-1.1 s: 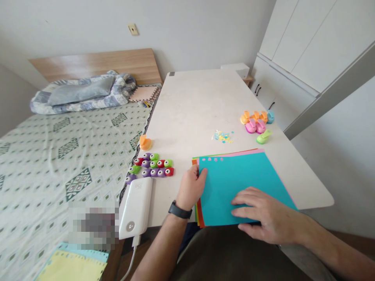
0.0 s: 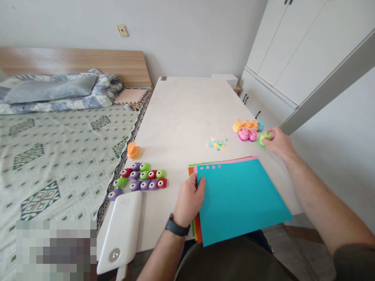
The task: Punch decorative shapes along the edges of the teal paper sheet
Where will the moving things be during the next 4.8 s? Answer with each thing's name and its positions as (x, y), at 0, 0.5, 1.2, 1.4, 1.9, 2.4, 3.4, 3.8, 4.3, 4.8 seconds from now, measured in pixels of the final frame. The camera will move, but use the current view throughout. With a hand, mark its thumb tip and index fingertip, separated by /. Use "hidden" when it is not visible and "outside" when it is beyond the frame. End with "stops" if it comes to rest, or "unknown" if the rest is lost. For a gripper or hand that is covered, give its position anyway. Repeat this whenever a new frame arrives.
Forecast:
teal paper sheet: (241, 200) (242, 199) (242, 200) (242, 200) (242, 199) (240, 198) (234, 200) (240, 199) (242, 196) (243, 189)
large green lever punch: (264, 139) (259, 135) stops
large orange lever punch: (134, 151) (134, 151) (134, 151) (134, 151) (134, 151) (134, 151) (145, 136) (211, 136) (232, 144) (234, 145)
left hand: (204, 178)/(203, 184) (204, 178)/(202, 185) (204, 178)/(201, 186) (204, 178)/(201, 186) (204, 178)/(201, 186) (203, 178)/(201, 186) (202, 179)/(200, 187) (203, 178)/(201, 186) (206, 175)/(205, 181) (209, 168)/(206, 176)
right hand: (263, 139)/(267, 133) (259, 136)/(259, 130) (252, 138)/(257, 129) (251, 138)/(257, 129) (250, 132)/(260, 124) (169, 144)/(162, 130) (148, 138)/(150, 134) (217, 131)/(218, 130) (238, 140)/(236, 135) (238, 145)/(232, 135)

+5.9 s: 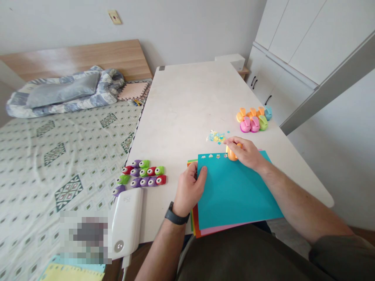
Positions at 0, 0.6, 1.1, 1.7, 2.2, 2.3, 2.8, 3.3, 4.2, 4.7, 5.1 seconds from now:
right hand: (228, 142)/(225, 147) (227, 143)/(227, 151) (230, 146)/(225, 150) (231, 156)/(226, 149) (230, 154)/(224, 148) stops

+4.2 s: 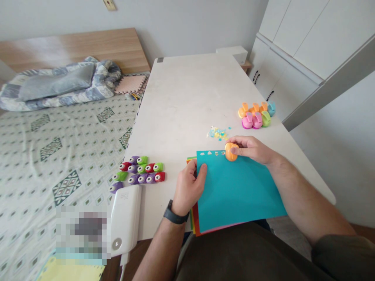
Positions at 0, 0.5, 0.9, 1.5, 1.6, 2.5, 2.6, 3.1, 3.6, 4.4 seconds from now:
large orange lever punch: (231, 152) (231, 152) (231, 152) (238, 137) (239, 136) (238, 130) (237, 129) (238, 129) (242, 127) (245, 127)
right hand: (231, 151)/(226, 147) (230, 151)/(226, 148) (229, 151)/(226, 148) (240, 132)/(235, 129) (241, 131)/(236, 128) (239, 132)/(241, 121) (238, 132)/(241, 121) (248, 120)/(238, 127) (254, 117)/(240, 130) (256, 117)/(239, 130)

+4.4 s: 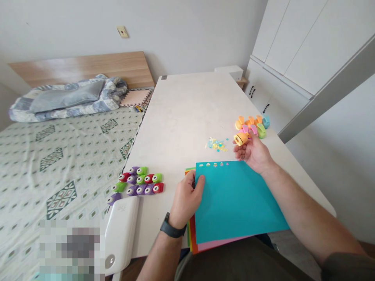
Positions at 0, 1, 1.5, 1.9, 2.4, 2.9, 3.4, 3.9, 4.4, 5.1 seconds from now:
teal paper sheet: (240, 199) (243, 201) (243, 201) (243, 202) (242, 202) (241, 203) (241, 203) (244, 212) (243, 212) (239, 204)
large orange lever punch: (241, 139) (253, 138) (263, 141) (272, 138) (271, 134) (271, 132) stops
left hand: (203, 177)/(203, 183) (216, 190)/(210, 199) (212, 184)/(205, 194) (211, 183)/(206, 192) (208, 181)/(205, 189) (205, 179)/(202, 189) (202, 180)/(200, 187) (203, 186)/(203, 192) (202, 185)/(201, 192) (199, 181)/(199, 187)
right hand: (251, 130)/(236, 142) (257, 129)/(254, 137) (265, 133)/(263, 140) (275, 131)/(272, 137) (271, 133)/(277, 129) (272, 131)/(274, 130) (244, 139)/(243, 138) (226, 160)/(222, 160) (221, 150)/(221, 151) (222, 156)/(221, 156)

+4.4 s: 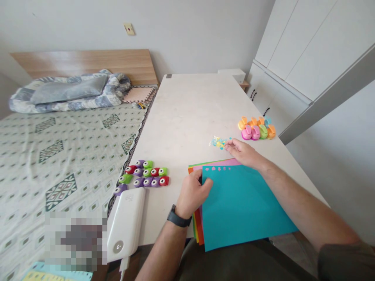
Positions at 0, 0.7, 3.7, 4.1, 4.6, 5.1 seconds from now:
teal paper sheet: (246, 204) (242, 197) (234, 203) (235, 203) (235, 201) (237, 197)
small green button punch: (125, 180) (125, 180) hidden hidden (180, 158) (184, 146)
small purple button punch: (121, 189) (121, 189) (112, 176) (168, 156) (173, 158) (174, 158)
left hand: (207, 179)/(206, 185) (204, 175)/(204, 180) (208, 176)/(211, 174) (206, 174)/(204, 180) stops
right hand: (226, 147)/(225, 148) (226, 152)/(225, 153) (118, 169)/(117, 175) (172, 155)/(171, 157) (177, 159)/(174, 154) (184, 150)/(183, 145)

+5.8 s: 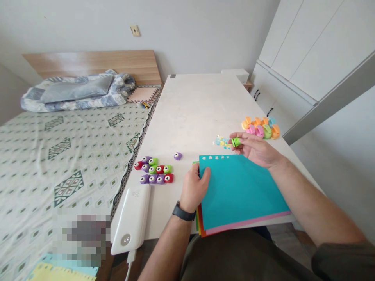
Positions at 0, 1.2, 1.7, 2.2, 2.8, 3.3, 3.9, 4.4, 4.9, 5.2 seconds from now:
small green button punch: (236, 142) (236, 148) (235, 153) (234, 153) stops
right hand: (239, 140)/(231, 137) (235, 155)/(229, 143) (235, 160)/(227, 148) (234, 160)/(227, 150) (233, 161)/(228, 151) stops

